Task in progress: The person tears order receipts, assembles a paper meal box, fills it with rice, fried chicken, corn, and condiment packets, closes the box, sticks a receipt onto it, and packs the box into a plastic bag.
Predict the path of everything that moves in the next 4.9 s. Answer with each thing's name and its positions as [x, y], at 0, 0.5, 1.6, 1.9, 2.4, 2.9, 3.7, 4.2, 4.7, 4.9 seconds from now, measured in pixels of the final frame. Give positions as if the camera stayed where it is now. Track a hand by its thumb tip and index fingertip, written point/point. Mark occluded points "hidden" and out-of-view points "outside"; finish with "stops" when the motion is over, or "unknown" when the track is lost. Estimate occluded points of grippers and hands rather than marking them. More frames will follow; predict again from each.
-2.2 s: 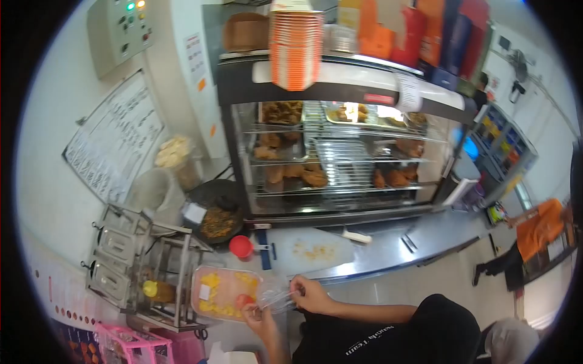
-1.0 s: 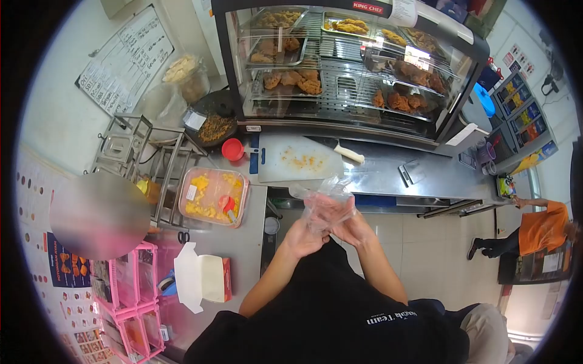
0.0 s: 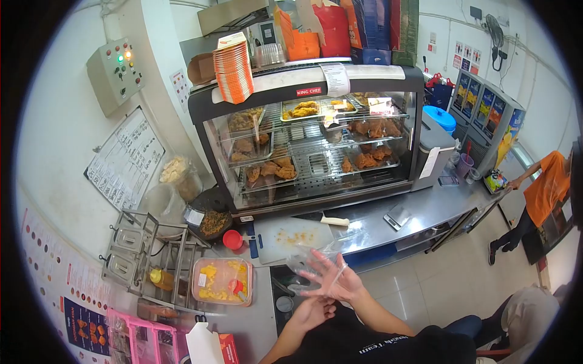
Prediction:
blue rice bucket lid: [439, 117] [439, 117] [439, 117] [439, 117] [445, 117] [441, 91] [424, 80] [428, 88] [434, 120] [434, 122]
wrapped white rice ball: hidden hidden hidden hidden hidden hidden [427, 130] [432, 126] [482, 135] [485, 138]
left hand: [319, 293]/[330, 298] [333, 287]/[325, 275] [414, 253]/[414, 251] [457, 215]/[457, 215] [450, 115]/[447, 106] [443, 79]/[443, 77] [429, 66]/[428, 63] [432, 73]/[432, 71] [444, 110]/[444, 108] [446, 115]/[443, 109]
right hand: [341, 254]/[316, 248] [336, 248]/[314, 239] [423, 219]/[408, 223] [459, 195]/[447, 196] [474, 150]/[472, 150] [459, 117]/[457, 117] [426, 122]/[426, 125] [432, 122]/[428, 121] [485, 130]/[481, 131] [489, 133]/[484, 135]

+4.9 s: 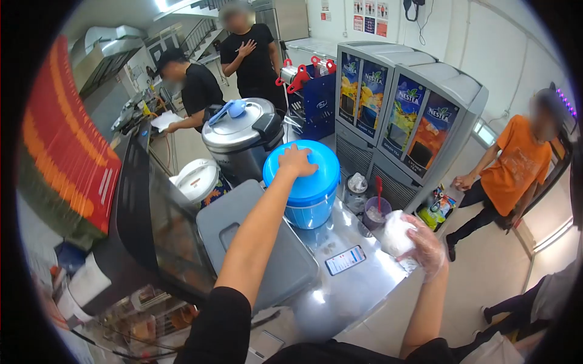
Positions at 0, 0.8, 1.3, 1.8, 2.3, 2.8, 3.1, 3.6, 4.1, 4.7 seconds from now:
blue rice bucket lid: [302, 170] [230, 274] [230, 274] [230, 274] [230, 274] [230, 274] [230, 274] [230, 274] [230, 274] hidden
wrapped white rice ball: [399, 234] hidden hidden hidden hidden outside stops
sliding glass warmer door: hidden hidden hidden hidden hidden [105, 347] [105, 347] [105, 347] [105, 345] [120, 345]

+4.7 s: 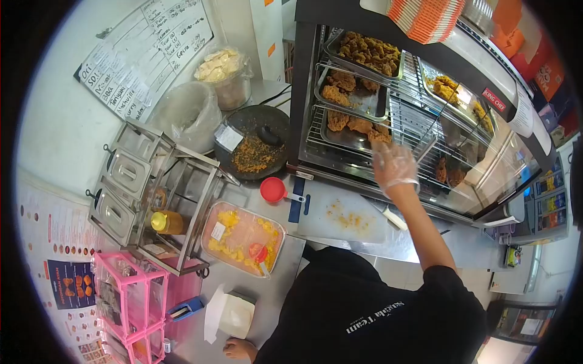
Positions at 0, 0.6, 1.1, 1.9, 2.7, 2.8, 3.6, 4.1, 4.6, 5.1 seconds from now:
fried chicken piece: [380, 140] [372, 140] [259, 166] [249, 153] stops
black stone pestle: [269, 136] [269, 136] [269, 136] [259, 125] [242, 129] [250, 151] [254, 116] [262, 131] hidden hidden
right hand: [378, 157]/[383, 145] [373, 138]/[378, 128] [267, 156]/[265, 142] [254, 127]/[260, 126] [236, 126]/[240, 131] [242, 146]/[248, 147] [249, 117]/[254, 107] [256, 136]/[272, 132] [237, 155]/[240, 141] [238, 140]/[243, 140]

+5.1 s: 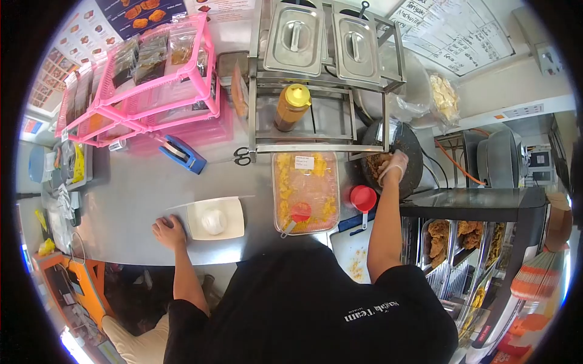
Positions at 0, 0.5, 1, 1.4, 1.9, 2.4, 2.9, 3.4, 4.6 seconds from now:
fried chicken piece: [383, 165] [391, 164] [399, 162] [320, 216] [226, 204] [218, 216] [224, 205] [224, 205] [231, 209]
left hand: [170, 216]/[166, 223] [170, 217]/[166, 224] [172, 216]/[169, 224] [168, 219]/[164, 223] [191, 225]/[181, 215] [194, 226]/[183, 211] [199, 228]/[181, 211] [203, 232]/[184, 212] [207, 232]/[184, 210]
right hand: [397, 149]/[394, 151] [381, 154]/[394, 147] [413, 157]/[409, 159] [324, 197]/[310, 186] [214, 215]/[216, 199] [216, 219]/[212, 206] [222, 219]/[223, 207] [219, 221]/[221, 204] [233, 216]/[231, 208]

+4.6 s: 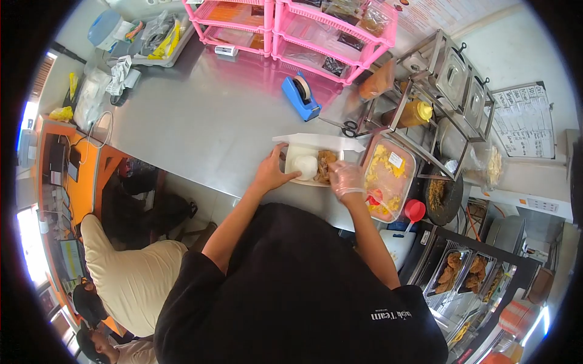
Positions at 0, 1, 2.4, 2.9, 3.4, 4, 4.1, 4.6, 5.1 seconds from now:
clear-lidded pink corn container: [388, 177] [388, 177] [392, 186] [393, 187] [399, 190] [401, 194] stops
small red scoop: [374, 197] [374, 197] [401, 183] [384, 155] [374, 171] [380, 182] [380, 183] [386, 183] [380, 197]
left hand: [299, 174]/[285, 144] [285, 171]/[276, 161] [389, 168]/[393, 151] [390, 165]/[391, 150] [397, 156]/[394, 148] [395, 161]/[394, 152] [394, 161]/[395, 151] [393, 170]/[396, 159] [389, 182]/[393, 168]
right hand: [333, 172]/[332, 164] [373, 205]/[375, 211] [390, 199]/[388, 199] [380, 171]/[380, 168] [372, 190]/[372, 182] [385, 191]/[381, 184] [386, 190]/[382, 184] [388, 193]/[387, 188] [385, 203]/[378, 201]

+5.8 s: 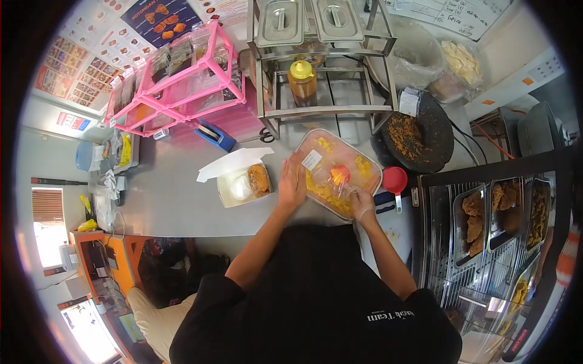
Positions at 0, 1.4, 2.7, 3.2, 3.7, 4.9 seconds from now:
clear-lidded pink corn container: [339, 173] [329, 169] [296, 179] stops
small red scoop: [340, 176] [318, 173] [229, 180] [222, 178] [224, 197] [224, 200]
left hand: [305, 169]/[300, 153] [323, 202]/[289, 170] [200, 195]/[205, 187] [199, 190]/[214, 180] [199, 195]/[216, 186] unknown
right hand: [350, 190]/[347, 187] [337, 181]/[330, 182] [247, 193]/[239, 183] [239, 188]/[231, 179] [223, 194]/[232, 194] [220, 192]/[226, 188]

